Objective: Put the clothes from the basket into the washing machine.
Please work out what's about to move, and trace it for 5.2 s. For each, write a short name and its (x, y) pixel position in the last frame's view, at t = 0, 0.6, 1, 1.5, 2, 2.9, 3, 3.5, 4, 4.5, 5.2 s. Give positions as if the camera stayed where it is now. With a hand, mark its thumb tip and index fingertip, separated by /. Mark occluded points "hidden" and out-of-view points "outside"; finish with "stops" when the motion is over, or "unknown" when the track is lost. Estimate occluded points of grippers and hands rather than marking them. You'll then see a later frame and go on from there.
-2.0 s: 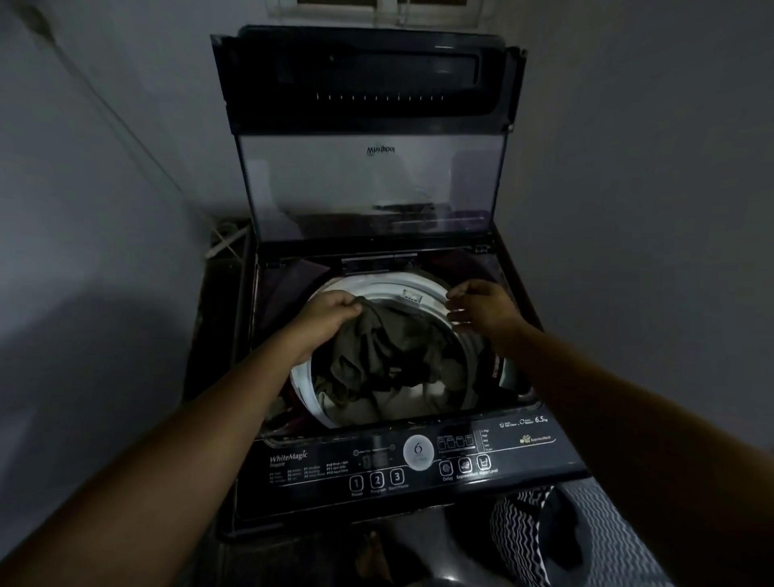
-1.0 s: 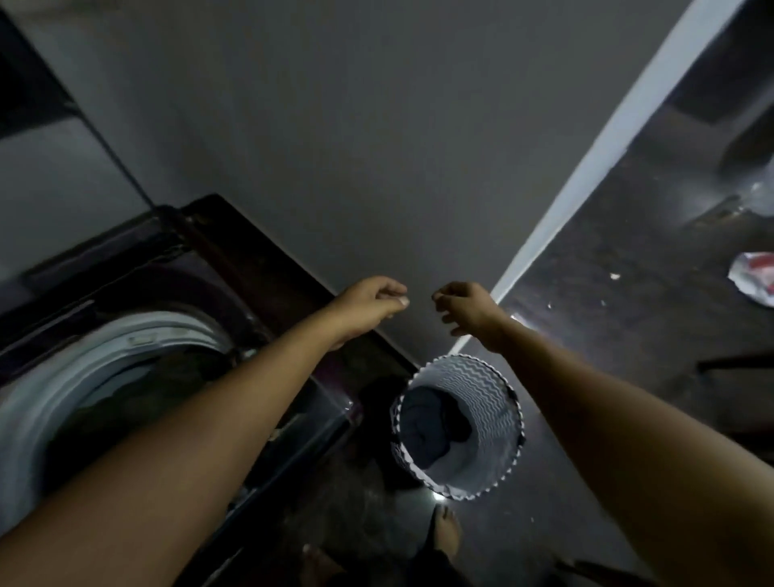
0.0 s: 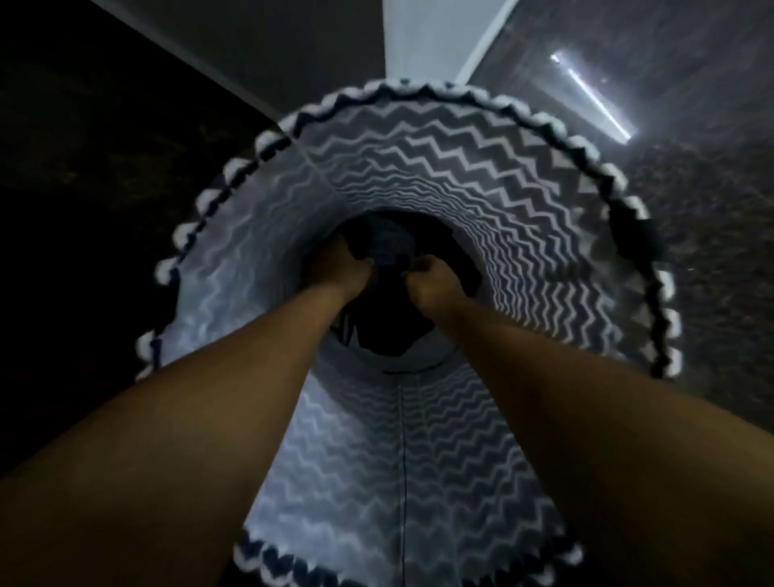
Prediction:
dark blue striped clothes: (389, 281) (426, 324) (439, 358) hidden hidden hidden hidden hidden hidden hidden hidden
left hand: (372, 256)/(351, 236) (428, 359)/(440, 345) (358, 367)/(361, 325) unknown
right hand: (399, 280)/(403, 274) (448, 305)/(445, 306) (465, 244)/(459, 285) unknown

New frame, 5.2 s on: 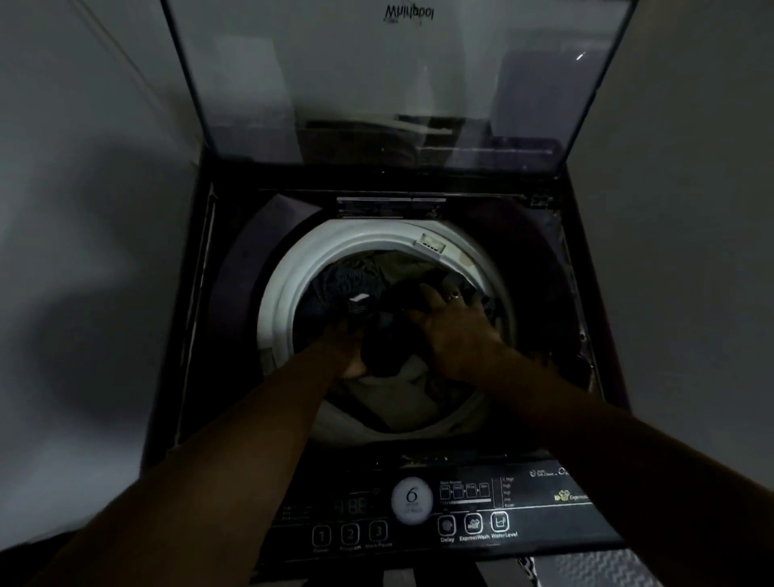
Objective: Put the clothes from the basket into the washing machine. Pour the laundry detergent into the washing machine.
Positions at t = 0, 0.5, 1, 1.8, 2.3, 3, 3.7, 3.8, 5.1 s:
dark blue striped clothes: (385, 317) (399, 322) (396, 322) (453, 394) stops
colorful Ghadi detergent packet: (128, 574) (128, 574) (128, 574) (128, 574) (128, 574) (128, 574) (114, 579) (117, 576) outside
left hand: (369, 371)/(361, 322) (386, 360)/(372, 304) (378, 360)/(368, 317) (244, 491)/(221, 439) outside outside outside outside outside
right hand: (423, 352)/(405, 306) (421, 394)/(430, 367) (437, 395)/(432, 373) (358, 452)/(341, 413) outside outside outside/(88, 586) outside/(87, 582) outside

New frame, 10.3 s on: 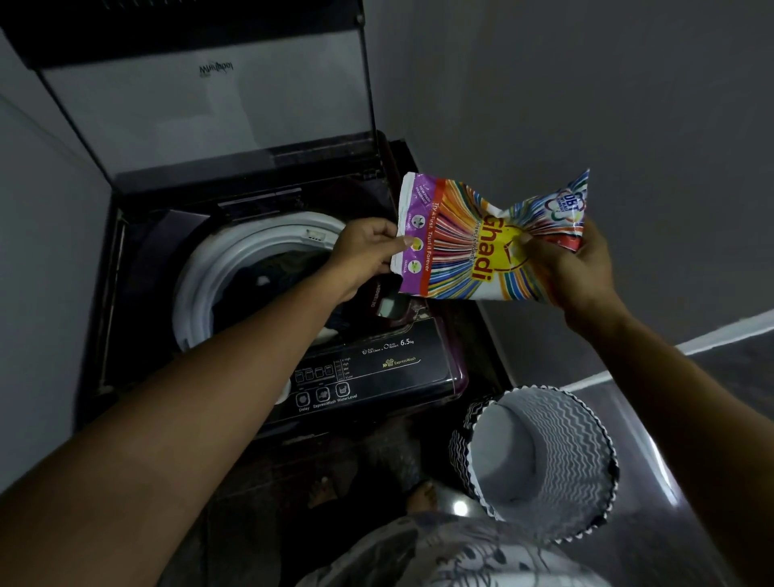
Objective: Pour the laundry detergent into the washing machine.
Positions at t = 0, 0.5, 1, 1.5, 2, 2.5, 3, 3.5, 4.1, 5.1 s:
right hand: (523, 244)/(536, 221) (523, 240)/(536, 215) (523, 238)/(532, 214) (527, 239)/(538, 215) (528, 235)/(539, 213) (528, 235)/(538, 214) (528, 233)/(535, 210) stops

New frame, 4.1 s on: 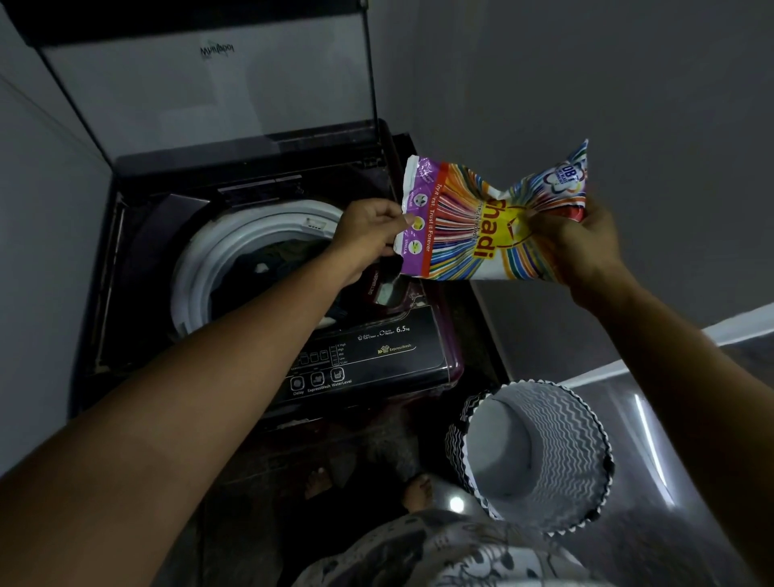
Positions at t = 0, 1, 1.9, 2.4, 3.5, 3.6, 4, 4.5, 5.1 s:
right hand: (527, 219)/(535, 196) (528, 216)/(537, 192) (522, 213)/(529, 191) (522, 212)/(529, 189) (514, 211)/(519, 186) stops

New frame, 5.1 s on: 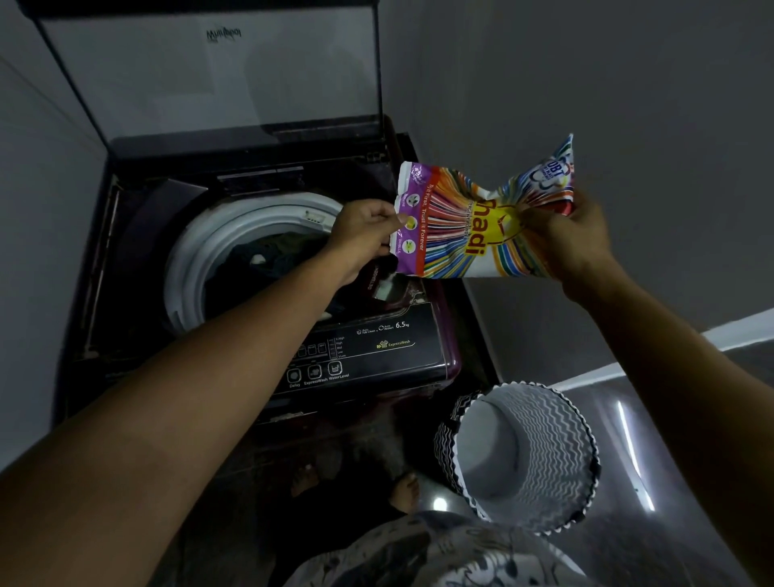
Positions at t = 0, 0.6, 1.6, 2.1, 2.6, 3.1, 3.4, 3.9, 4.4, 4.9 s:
colorful Ghadi detergent packet: (481, 220) (491, 226) (434, 229) (228, 325) outside outside outside outside outside outside
left hand: (406, 215)/(404, 223) (418, 206)/(416, 210) (461, 150)/(456, 141) (141, 207)/(132, 176) outside outside outside outside outside outside
right hand: (522, 210)/(525, 190) (529, 234)/(526, 221) (497, 221)/(527, 210) (293, 214)/(282, 231) outside outside outside outside (45, 579)/(52, 584) (68, 570)/(67, 575)

